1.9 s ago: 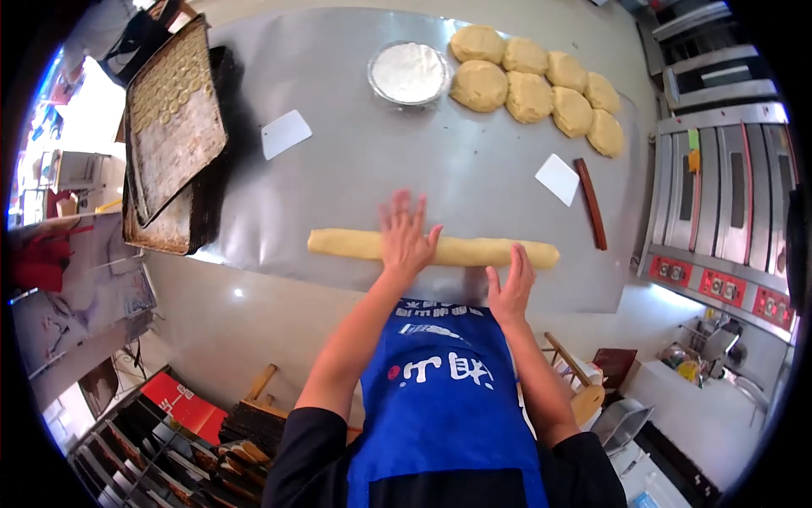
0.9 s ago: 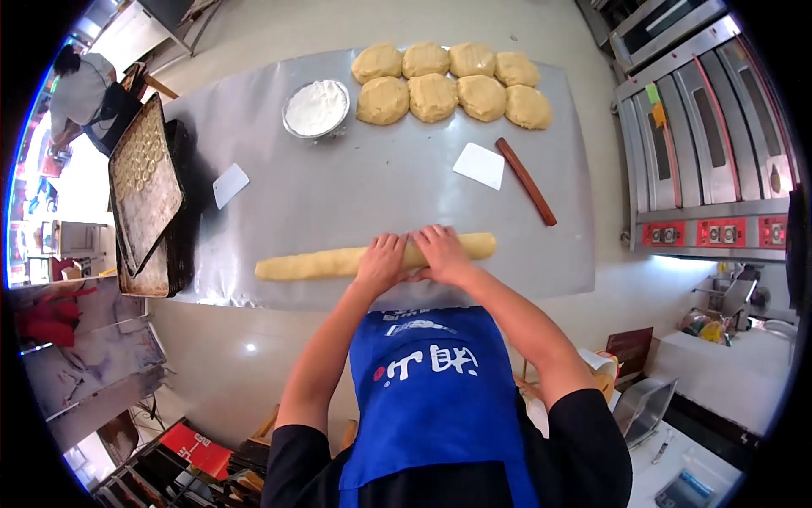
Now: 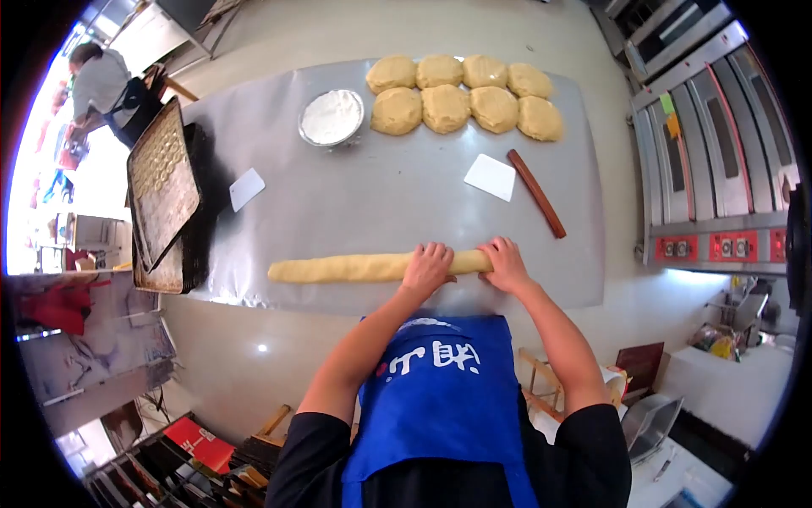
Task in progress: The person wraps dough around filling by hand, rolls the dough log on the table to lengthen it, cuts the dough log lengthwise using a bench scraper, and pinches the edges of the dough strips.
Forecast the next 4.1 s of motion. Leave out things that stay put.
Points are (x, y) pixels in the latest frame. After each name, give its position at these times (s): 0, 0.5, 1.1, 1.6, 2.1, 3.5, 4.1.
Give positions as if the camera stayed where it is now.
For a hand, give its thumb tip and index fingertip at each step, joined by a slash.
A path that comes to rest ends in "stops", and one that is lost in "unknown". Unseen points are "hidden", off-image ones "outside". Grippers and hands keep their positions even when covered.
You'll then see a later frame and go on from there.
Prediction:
long yellow dough log: (390, 267) (397, 265) (379, 267) (358, 268) (335, 267) (342, 276) (354, 276)
left hand: (454, 280)/(447, 253) (438, 245)/(421, 221) (381, 242)/(355, 214) (327, 242)/(298, 225) (286, 250)/(261, 239) (247, 288)/(253, 277) (321, 285)/(306, 270)
right hand: (482, 273)/(480, 251) (475, 225)/(494, 201) (415, 241)/(434, 208) (368, 242)/(384, 207) (311, 251)/(320, 217) (293, 306)/(280, 273) (373, 296)/(370, 261)

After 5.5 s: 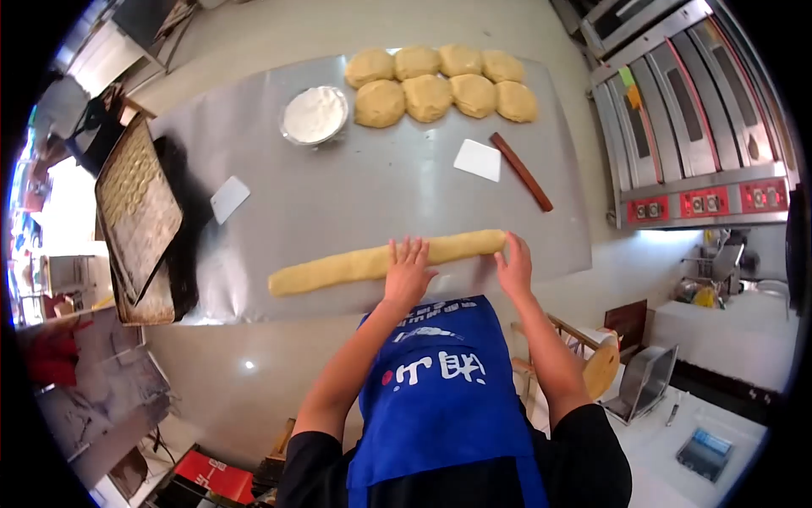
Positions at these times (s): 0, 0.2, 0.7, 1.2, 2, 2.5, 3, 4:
white plastic bench scraper: (478, 160) (478, 160) (478, 160) (476, 171) (514, 225) (548, 233) (548, 216) (517, 236)
left hand: (435, 278)/(428, 242) (465, 266)/(458, 223) (476, 246)/(470, 223) (484, 261)/(472, 224) (484, 243)/(480, 229) (506, 261)/(497, 230) (510, 244)/(490, 210) (485, 219)/(461, 194)
right hand: (496, 254)/(510, 231) (483, 261)/(489, 221) (499, 246)/(488, 219) (478, 188)/(476, 146) (517, 235)/(518, 236) (554, 235)/(551, 237) (557, 220)/(553, 222) (518, 234)/(522, 246)

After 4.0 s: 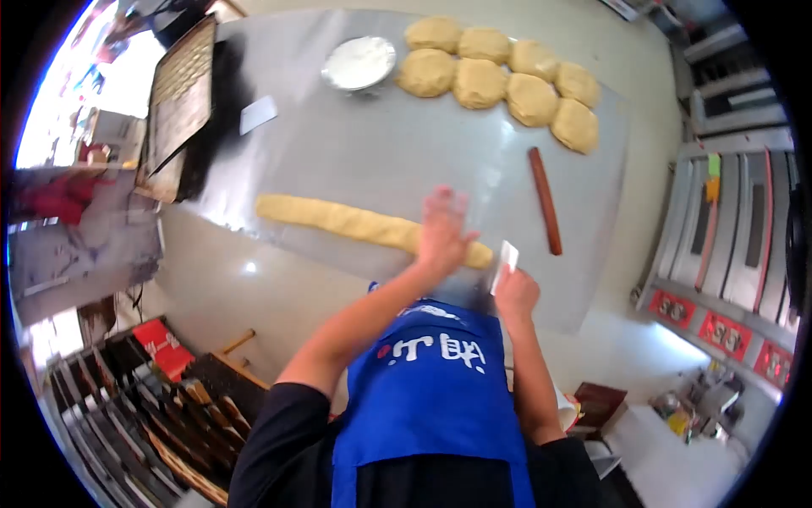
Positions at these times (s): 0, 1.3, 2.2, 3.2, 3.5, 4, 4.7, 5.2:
long yellow dough log: (370, 226) (308, 226) (319, 224) (320, 226) (322, 226) (324, 226) (338, 221) (334, 222)
white plastic bench scraper: (505, 265) (299, 172) (278, 181) (253, 201) (258, 201) (258, 200) (284, 204) (285, 206)
left hand: (477, 231)/(463, 194) (267, 238)/(250, 235) (252, 205)/(254, 205) (257, 208)/(257, 208) (259, 207)/(259, 207) (260, 210)/(256, 205) (310, 238)/(298, 215) (306, 236)/(291, 214)
right hand: (506, 264)/(506, 278) (301, 175)/(314, 177) (276, 182)/(286, 181) (255, 200)/(259, 194) (259, 202)/(264, 197) (259, 204)/(264, 199) (283, 206)/(292, 201) (285, 210)/(292, 206)

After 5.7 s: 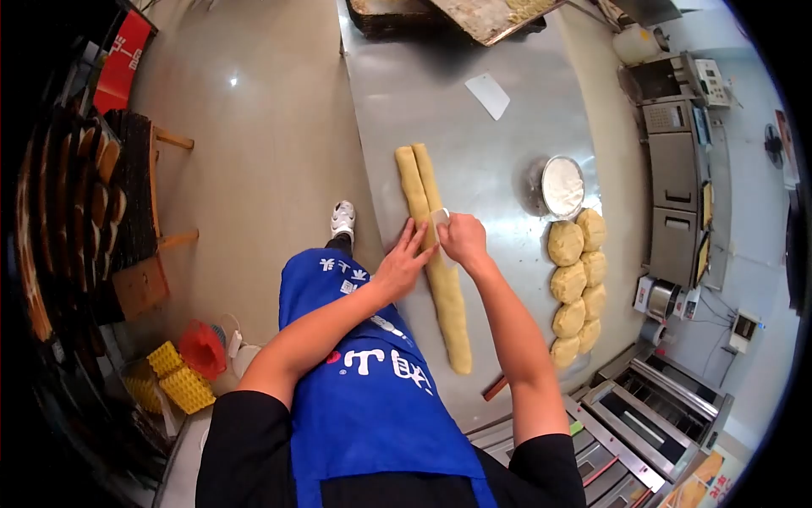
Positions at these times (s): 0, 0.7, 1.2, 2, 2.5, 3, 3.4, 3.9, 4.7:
long yellow dough log: (438, 255) (435, 253) (439, 266) (435, 254) (437, 267) (440, 270) (439, 268) (443, 276) (443, 274)
white plastic bench scraper: (440, 224) (436, 221) (442, 236) (443, 254) (448, 256) (455, 284) (452, 288) (462, 310) (457, 316)
left hand: (413, 263)/(437, 244) (413, 265)/(435, 247) (428, 293)/(447, 278) (424, 296)/(440, 286) (433, 300)/(444, 288) (441, 329)/(455, 318) (439, 329)/(451, 320) (445, 353)/(460, 336) (447, 353)/(460, 340)
right hand: (442, 226)/(450, 230) (436, 226)/(440, 232) (443, 229)/(450, 232) (441, 257)/(446, 263) (445, 250)/(452, 252) (453, 290)/(462, 293) (447, 294)/(451, 297) (462, 309)/(471, 311) (455, 320)/(458, 325)

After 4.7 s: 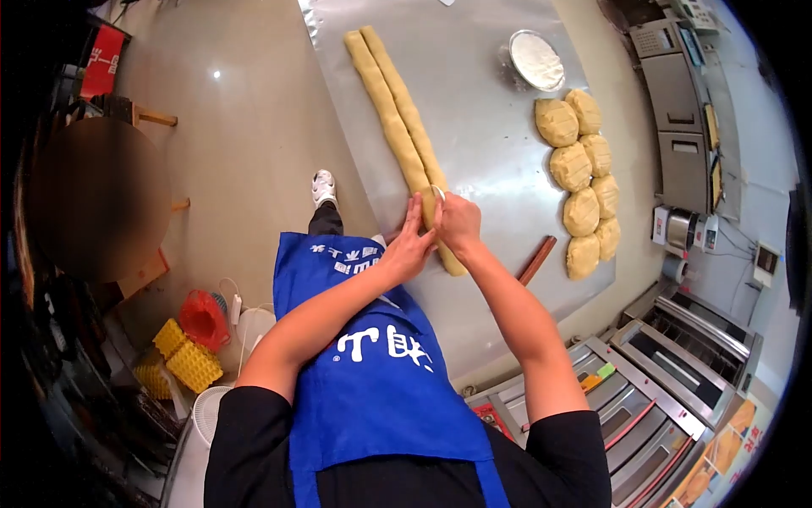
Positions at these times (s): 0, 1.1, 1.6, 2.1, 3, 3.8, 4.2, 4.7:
white plastic bench scraper: (438, 194) (454, 236) (450, 242) (489, 309) (426, 298) (387, 266) (418, 294) (392, 224)
left hand: (434, 245)/(445, 224) (440, 289)/(457, 271) (436, 296)/(452, 269) (420, 195)/(407, 195) (374, 111)/(373, 119) (373, 31)/(378, 29) (365, 24)/(367, 22) (371, 16)/(371, 30)
right hand: (435, 199)/(441, 207) (453, 242)/(460, 247) (448, 248)/(452, 254) (505, 309)/(502, 306) (440, 309)/(434, 306) (401, 281)/(400, 286) (428, 297)/(425, 312) (401, 219)/(410, 230)

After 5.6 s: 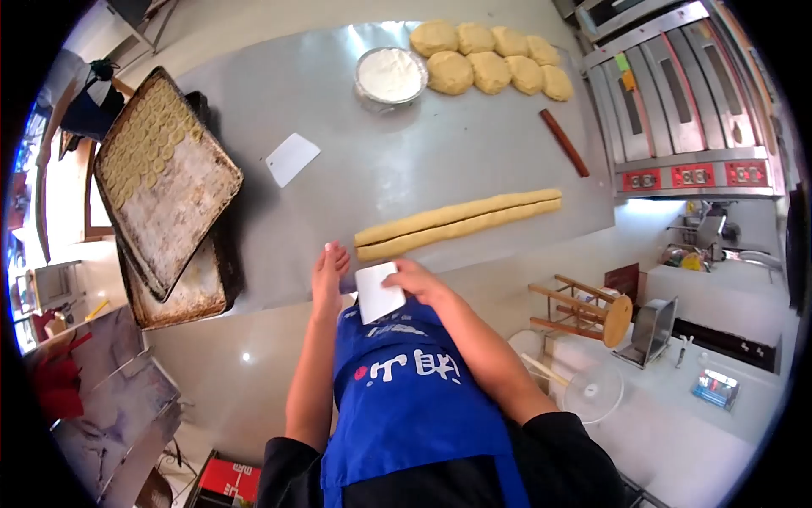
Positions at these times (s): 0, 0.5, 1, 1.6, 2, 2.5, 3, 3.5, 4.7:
white plastic bench scraper: (379, 292) (549, 206) (536, 177) (404, 200) (341, 181) (365, 129) stops
left hand: (328, 244)/(338, 241) (337, 246)/(341, 245) (360, 240)/(344, 241) (344, 241)/(354, 241) (343, 240)/(353, 238) (338, 239)/(328, 237) (389, 137)/(404, 133) (519, 180)/(506, 173) (501, 206)/(487, 188)
right hand: (381, 283)/(376, 275) (558, 205)/(553, 194) (541, 171)/(542, 156) (406, 194)/(409, 174) (348, 172)/(351, 161) (366, 109)/(376, 81) (422, 152)/(410, 126) (524, 178)/(526, 167) (513, 180)/(507, 166)

